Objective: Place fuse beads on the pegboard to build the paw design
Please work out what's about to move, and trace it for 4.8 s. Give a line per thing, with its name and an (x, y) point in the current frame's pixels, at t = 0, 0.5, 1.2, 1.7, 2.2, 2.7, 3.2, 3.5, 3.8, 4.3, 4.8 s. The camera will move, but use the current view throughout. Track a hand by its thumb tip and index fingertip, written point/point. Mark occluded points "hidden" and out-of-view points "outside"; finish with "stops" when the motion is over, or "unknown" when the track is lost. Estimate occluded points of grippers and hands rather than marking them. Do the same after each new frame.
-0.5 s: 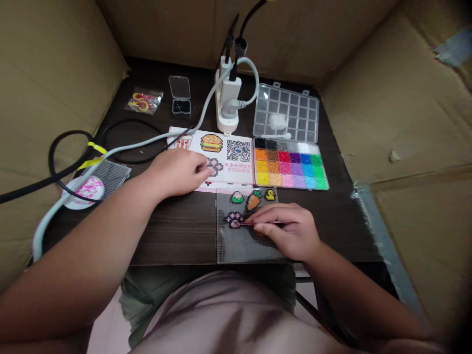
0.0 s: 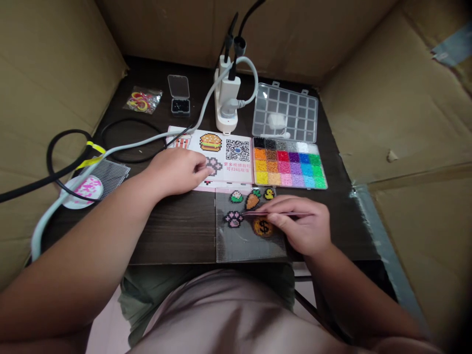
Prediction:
pink tweezers: (270, 213) (344, 187) (328, 185) (327, 185) (326, 184) (327, 184) (324, 184) (329, 185) (308, 196) (263, 221) (261, 221)
right hand: (264, 212)/(263, 216) (328, 178)/(331, 184) (309, 177)/(312, 181) (309, 175)/(312, 180) (307, 176)/(310, 179) (309, 176)/(310, 180) (305, 176)/(309, 179) (311, 175)/(313, 180) (291, 192)/(290, 195) (253, 222)/(251, 228) (252, 223)/(251, 230)

